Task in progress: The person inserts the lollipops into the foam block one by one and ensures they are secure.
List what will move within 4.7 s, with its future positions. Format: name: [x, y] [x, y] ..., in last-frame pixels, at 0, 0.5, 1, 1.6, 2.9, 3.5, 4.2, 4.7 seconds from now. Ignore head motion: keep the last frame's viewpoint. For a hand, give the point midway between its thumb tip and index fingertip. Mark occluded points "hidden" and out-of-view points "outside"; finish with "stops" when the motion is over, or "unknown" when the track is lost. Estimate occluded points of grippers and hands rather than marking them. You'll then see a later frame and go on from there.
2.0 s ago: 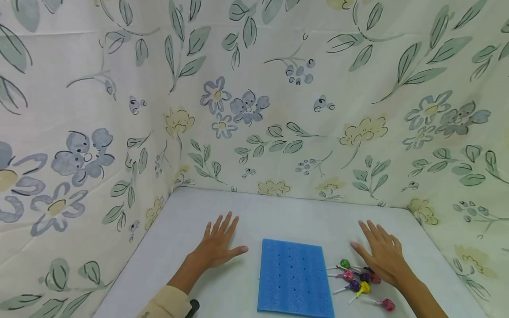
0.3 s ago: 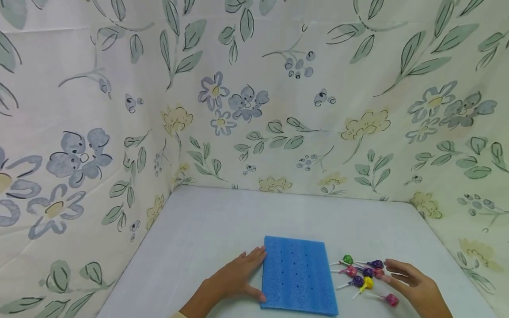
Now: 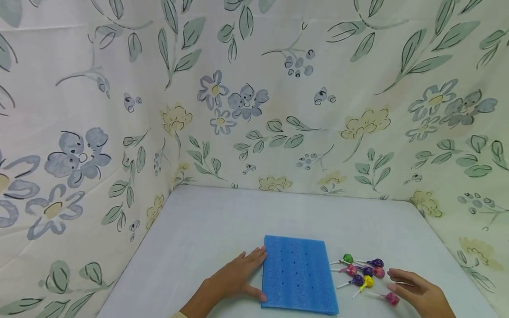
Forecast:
pink lollipop: [392, 299] [392, 299] [391, 298] [391, 298] [381, 275] [366, 269] [351, 259] [339, 254]
right hand: [389, 279] [390, 291] [390, 299] [389, 301] [374, 271] [362, 270] [350, 265] [338, 259]

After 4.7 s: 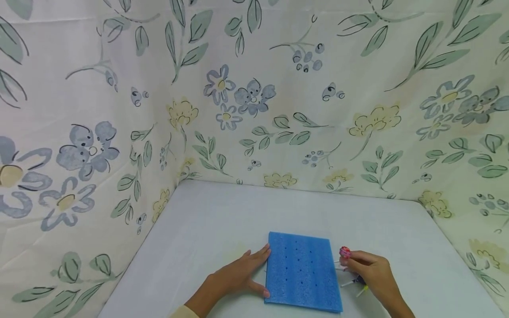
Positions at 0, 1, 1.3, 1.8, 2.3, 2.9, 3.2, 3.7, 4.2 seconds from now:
pink lollipop: [344, 253] [321, 246] [315, 244] [304, 241] [296, 240] [290, 239] stops
right hand: [342, 258] [318, 251] [312, 250] [299, 248] [292, 246] [287, 245] [285, 246] [286, 246] [293, 247]

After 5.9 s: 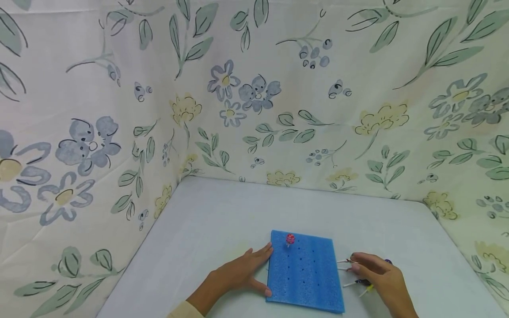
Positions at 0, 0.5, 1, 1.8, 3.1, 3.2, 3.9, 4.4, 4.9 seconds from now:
yellow lollipop: [370, 288] [370, 288] [370, 288] [370, 288] [374, 285] [374, 284] [374, 274] [372, 271] [366, 268]
right hand: [353, 259] [366, 265] [372, 268] [375, 277] [369, 286] [370, 286] [371, 272] [369, 269] [362, 267]

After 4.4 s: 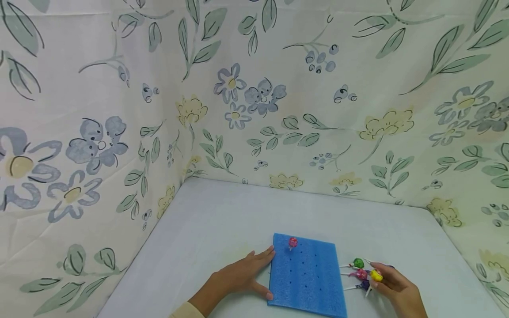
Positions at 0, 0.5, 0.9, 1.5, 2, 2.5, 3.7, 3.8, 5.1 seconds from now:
yellow lollipop: [376, 276] [371, 273] [361, 268] [350, 261] [339, 259] [327, 257] [309, 252] [308, 252] [295, 251]
right hand: [372, 274] [366, 272] [358, 274] [345, 267] [336, 265] [324, 262] [306, 259] [305, 259] [292, 256]

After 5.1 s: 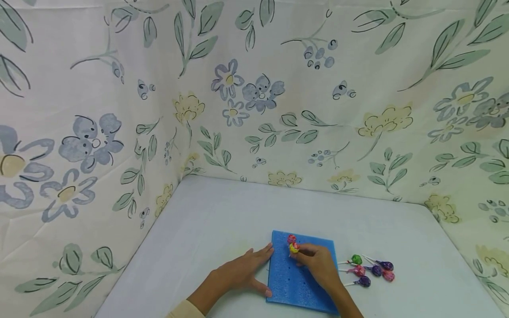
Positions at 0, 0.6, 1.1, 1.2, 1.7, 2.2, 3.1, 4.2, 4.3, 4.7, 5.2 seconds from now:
right hand: [291, 254] [290, 255] [291, 257] [291, 257] [300, 255] [313, 256] [340, 260] [366, 267] [367, 268] [367, 274] [364, 278]

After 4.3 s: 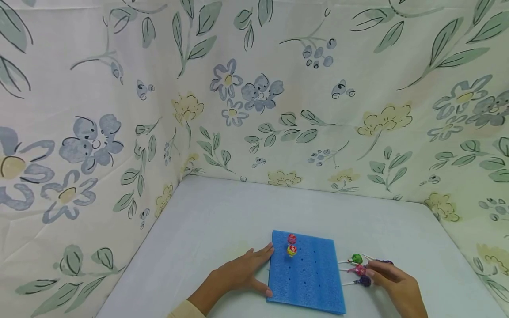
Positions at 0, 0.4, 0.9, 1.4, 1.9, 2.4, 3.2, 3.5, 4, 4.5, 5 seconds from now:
purple lollipop: [364, 281] [364, 281] [364, 281] [365, 281] [366, 275] [366, 265] [354, 262] [348, 259] [340, 258] [330, 259] [320, 258]
right hand: [367, 267] [367, 273] [364, 277] [364, 282] [364, 275] [363, 263] [351, 264] [348, 266] [339, 267] [328, 265] [317, 264]

